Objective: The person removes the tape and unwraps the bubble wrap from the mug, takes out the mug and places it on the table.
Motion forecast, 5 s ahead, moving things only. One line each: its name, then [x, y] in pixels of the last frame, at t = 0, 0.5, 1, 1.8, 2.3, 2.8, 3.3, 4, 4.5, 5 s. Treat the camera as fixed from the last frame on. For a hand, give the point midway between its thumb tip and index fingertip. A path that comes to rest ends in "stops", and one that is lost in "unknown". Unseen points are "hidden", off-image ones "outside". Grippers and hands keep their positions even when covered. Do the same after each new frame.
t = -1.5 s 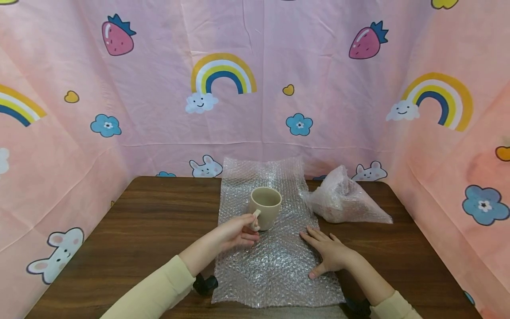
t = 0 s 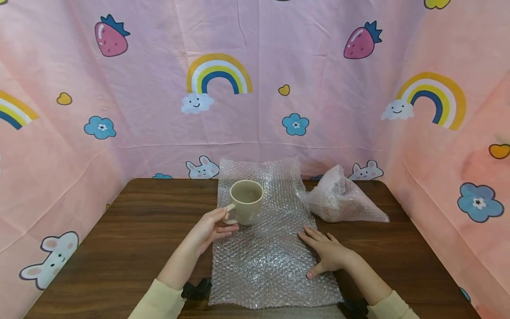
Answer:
beige ceramic mug: [246, 201] [230, 194] [217, 191] [201, 187] [196, 190] [194, 193] stops
left hand: [219, 214] [206, 208] [196, 206] [183, 205] [179, 206] [178, 208] [179, 209] stops

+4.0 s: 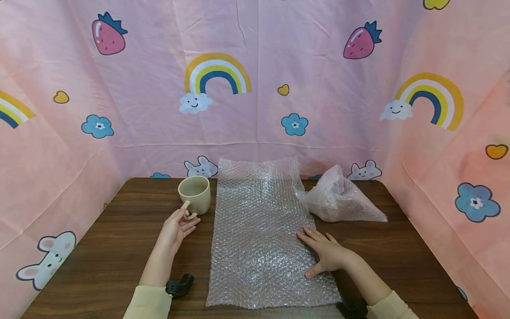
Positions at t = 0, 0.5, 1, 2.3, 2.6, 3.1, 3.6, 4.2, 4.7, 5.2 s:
left hand: [178, 210] [179, 211] [179, 211] [214, 191] [236, 189] [261, 189] [277, 184] [294, 185] [307, 187] [311, 186]

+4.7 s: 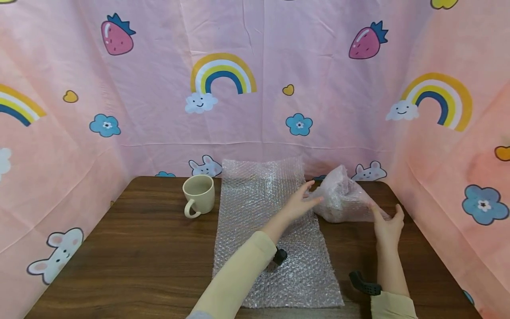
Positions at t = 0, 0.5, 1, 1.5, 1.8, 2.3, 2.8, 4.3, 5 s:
crumpled bubble wrap: [343, 198] [343, 198] [344, 198] [344, 197] [345, 197] [349, 194] [352, 189] [342, 184] [318, 188]
left hand: [310, 187] [314, 186] [318, 187] [319, 188] [321, 188] [324, 185] [326, 182] [315, 179] [291, 184]
right hand: [378, 203] [376, 206] [364, 201] [358, 203] [360, 201] [368, 197] [370, 193] [361, 190] [338, 193]

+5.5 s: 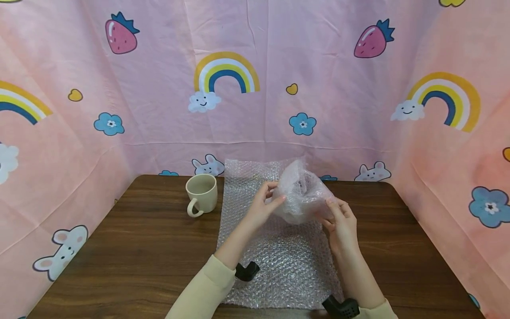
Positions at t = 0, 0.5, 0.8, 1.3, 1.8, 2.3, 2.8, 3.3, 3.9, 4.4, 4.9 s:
crumpled bubble wrap: [302, 194] [289, 202] [285, 204] [284, 206] [285, 207] [285, 208] [285, 208] [281, 206] stops
left hand: [276, 191] [264, 197] [261, 200] [259, 202] [260, 202] [260, 202] [260, 202] [263, 208] stops
right hand: [321, 198] [305, 204] [301, 206] [299, 208] [300, 209] [302, 207] [298, 206] [282, 209] [276, 211] [275, 214] [275, 216]

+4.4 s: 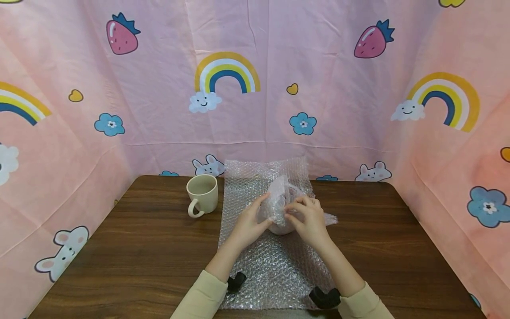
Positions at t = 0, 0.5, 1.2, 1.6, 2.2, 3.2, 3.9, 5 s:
left hand: [264, 206] [263, 206] [264, 206] [264, 205] [260, 200] [243, 188] [235, 199] [241, 198]
right hand: [276, 214] [276, 216] [278, 220] [275, 219] [279, 209] [286, 211] [291, 208] [302, 196]

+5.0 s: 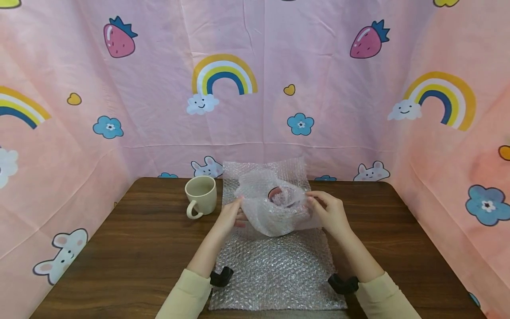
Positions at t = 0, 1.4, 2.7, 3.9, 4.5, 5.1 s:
crumpled bubble wrap: [274, 209] [283, 211] [284, 211] [283, 212] [283, 213] [283, 226]
left hand: [239, 199] [240, 220] [241, 226] [243, 227] [242, 231] [242, 243]
right hand: [299, 197] [312, 193] [318, 199] [306, 208] [312, 216] [319, 223]

